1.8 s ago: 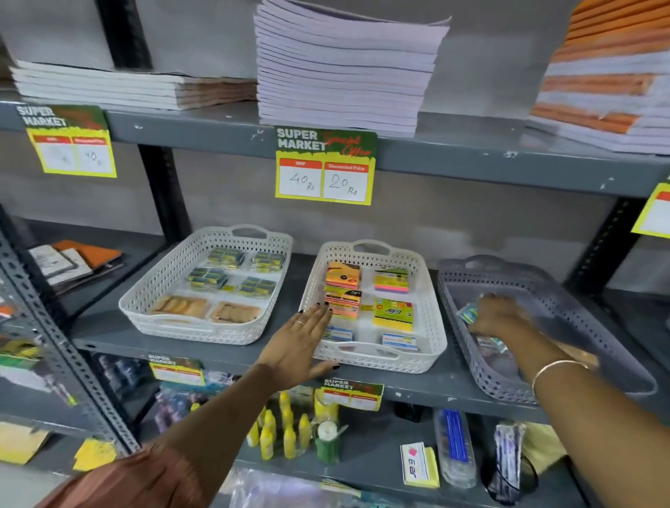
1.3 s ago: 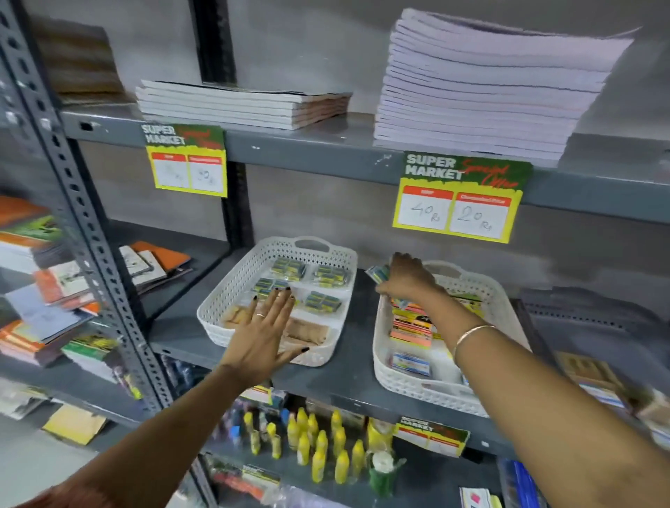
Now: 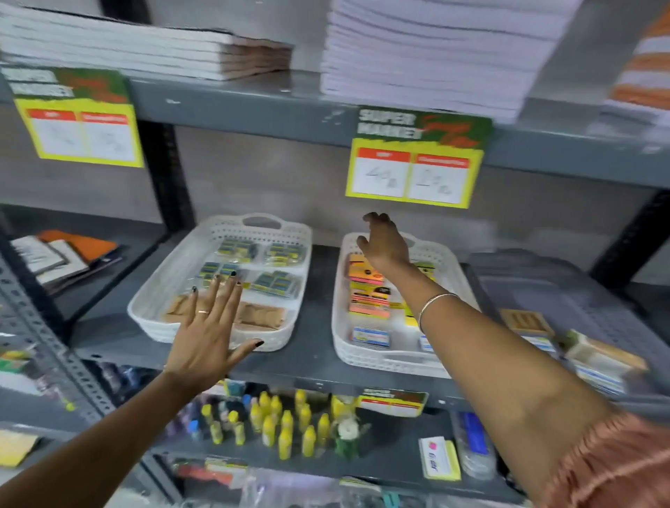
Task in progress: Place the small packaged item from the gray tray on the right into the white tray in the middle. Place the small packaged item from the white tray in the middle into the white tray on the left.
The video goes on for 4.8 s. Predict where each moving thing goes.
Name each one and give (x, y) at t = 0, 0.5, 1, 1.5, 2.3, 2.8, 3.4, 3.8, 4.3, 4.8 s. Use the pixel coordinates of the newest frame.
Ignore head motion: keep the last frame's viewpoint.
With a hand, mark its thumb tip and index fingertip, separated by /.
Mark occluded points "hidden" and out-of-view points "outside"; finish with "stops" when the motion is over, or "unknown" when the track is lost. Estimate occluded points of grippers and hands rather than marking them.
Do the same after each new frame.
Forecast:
clear plastic box with blue-white label: (538, 345) (528, 340) (524, 334) (403, 286) (369, 327) stops
wrapped wooden block pack: (527, 322) (527, 322) (527, 322) (527, 322) (527, 322) (515, 319) (503, 316) (502, 313) (497, 275) (258, 244)
left hand: (263, 330)/(237, 287) (389, 354)/(366, 306) (389, 356)/(362, 315) (382, 355)/(349, 302) (351, 382)/(320, 328) (352, 383)/(320, 327) (351, 379)/(319, 331) (351, 382)/(320, 327) (346, 380)/(323, 336) (204, 326)/(168, 289)
right hand: (362, 236)/(367, 216) (517, 337)/(515, 321) (522, 342)/(527, 318) (395, 297)/(408, 277) (369, 313)/(378, 294) (517, 299)/(521, 291) (506, 323)/(502, 307) (505, 318)/(505, 311) (497, 272)/(508, 263) (251, 256)/(258, 238)

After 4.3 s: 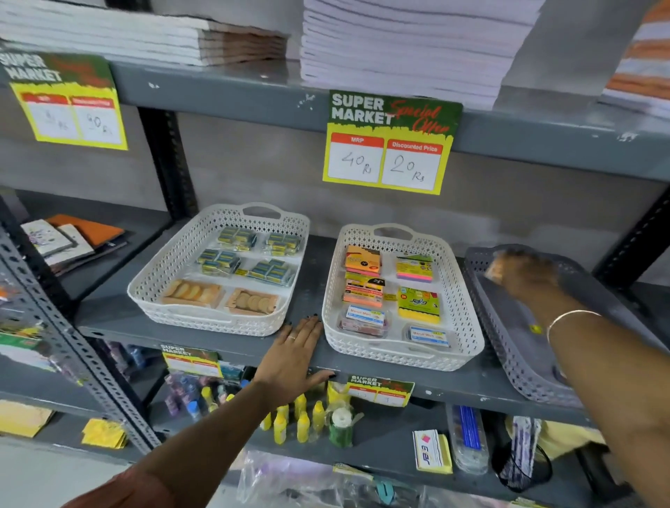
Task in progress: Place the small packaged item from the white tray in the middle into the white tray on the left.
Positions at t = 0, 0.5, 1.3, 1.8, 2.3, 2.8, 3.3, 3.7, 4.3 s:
wrapped wooden block pack: (495, 270) (252, 231) (183, 285) stops
wrapped wooden block pack: (596, 352) (596, 352) (596, 352) (596, 352) (596, 352) (604, 357) (549, 332) (509, 314) (288, 247)
left hand: (334, 366)/(316, 324) (198, 308)/(167, 272) (176, 325)/(147, 275) (238, 321)/(215, 267) (336, 362)/(311, 316) (334, 361)/(307, 328) (336, 361)/(311, 323) (335, 363)/(315, 317) (226, 317)/(199, 282)
right hand: (495, 267)/(507, 258) (247, 242)/(255, 226) (171, 293)/(182, 271) (307, 240)/(315, 220) (543, 315)/(554, 298) (586, 333)/(578, 325) (531, 329)/(519, 312) (521, 317)/(531, 301) (275, 260)/(291, 237)

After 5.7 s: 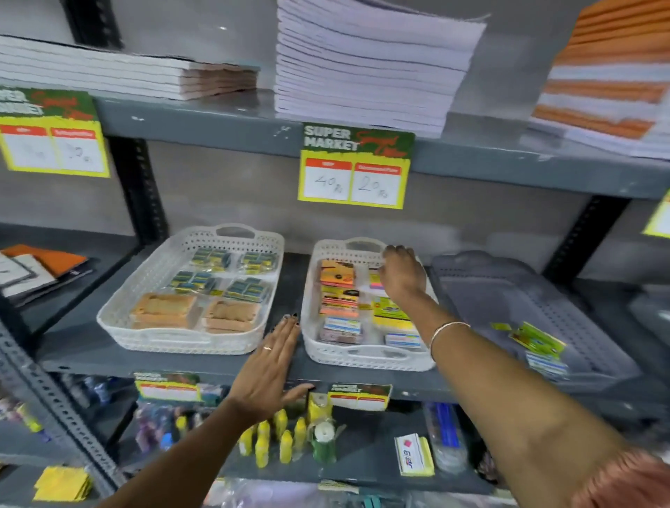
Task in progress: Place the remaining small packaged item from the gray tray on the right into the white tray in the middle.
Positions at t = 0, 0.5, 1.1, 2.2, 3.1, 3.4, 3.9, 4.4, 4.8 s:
clear plastic box with blue-white label: (546, 366) (555, 366) (459, 283) (403, 334) stops
green sticky-note pack: (538, 340) (538, 340) (538, 340) (538, 340) (527, 349) (528, 354) (520, 347) (507, 337) (398, 279)
left hand: (317, 376)/(296, 321) (319, 384)/(294, 341) (320, 381)/(294, 340) (326, 375)/(296, 322) (362, 356)/(335, 316) (362, 353)/(333, 318) (360, 354)/(332, 319) (360, 354)/(332, 321) (360, 354)/(334, 325)
right hand: (387, 264)/(387, 251) (505, 353)/(522, 340) (452, 290)/(460, 270) (418, 303)/(427, 289) (506, 348)/(529, 329) (505, 339)/(524, 329) (510, 344)/(535, 335) (489, 327)/(529, 317) (396, 298)/(403, 262)

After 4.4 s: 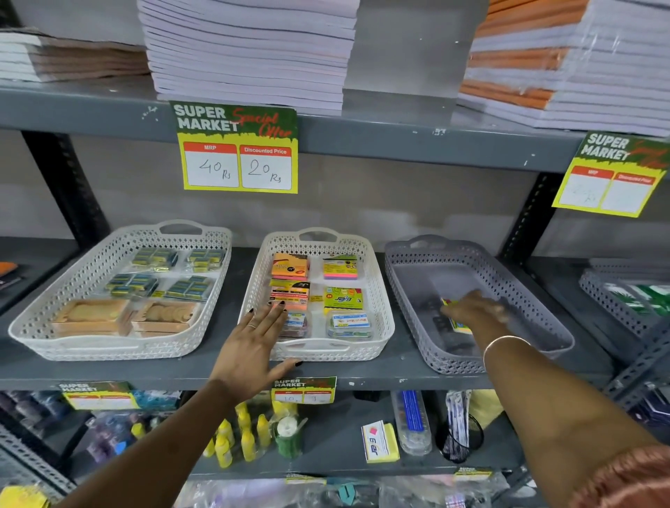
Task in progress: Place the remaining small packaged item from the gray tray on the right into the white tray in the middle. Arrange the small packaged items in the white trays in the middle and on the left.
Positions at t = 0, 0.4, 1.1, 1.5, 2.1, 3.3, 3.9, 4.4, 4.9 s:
wrapped wooden block pack: (165, 316) (165, 316) (165, 316) (165, 316) (165, 316) hidden (163, 320) (181, 321) (181, 321)
green sticky-note pack: (457, 319) (345, 268) (336, 298) stops
left hand: (299, 348)/(275, 316) (298, 347)/(278, 319) (299, 348)/(283, 315) (293, 331)/(294, 291) (291, 335)/(293, 311) (258, 277)/(257, 237) unknown
right hand: (439, 310)/(479, 298) (344, 287)/(352, 251) (335, 310)/(331, 271) (331, 328)/(337, 302) (339, 336)/(333, 310) (301, 281)/(302, 248) (160, 338)/(159, 295) (184, 290)/(194, 265) (198, 301)/(198, 278)

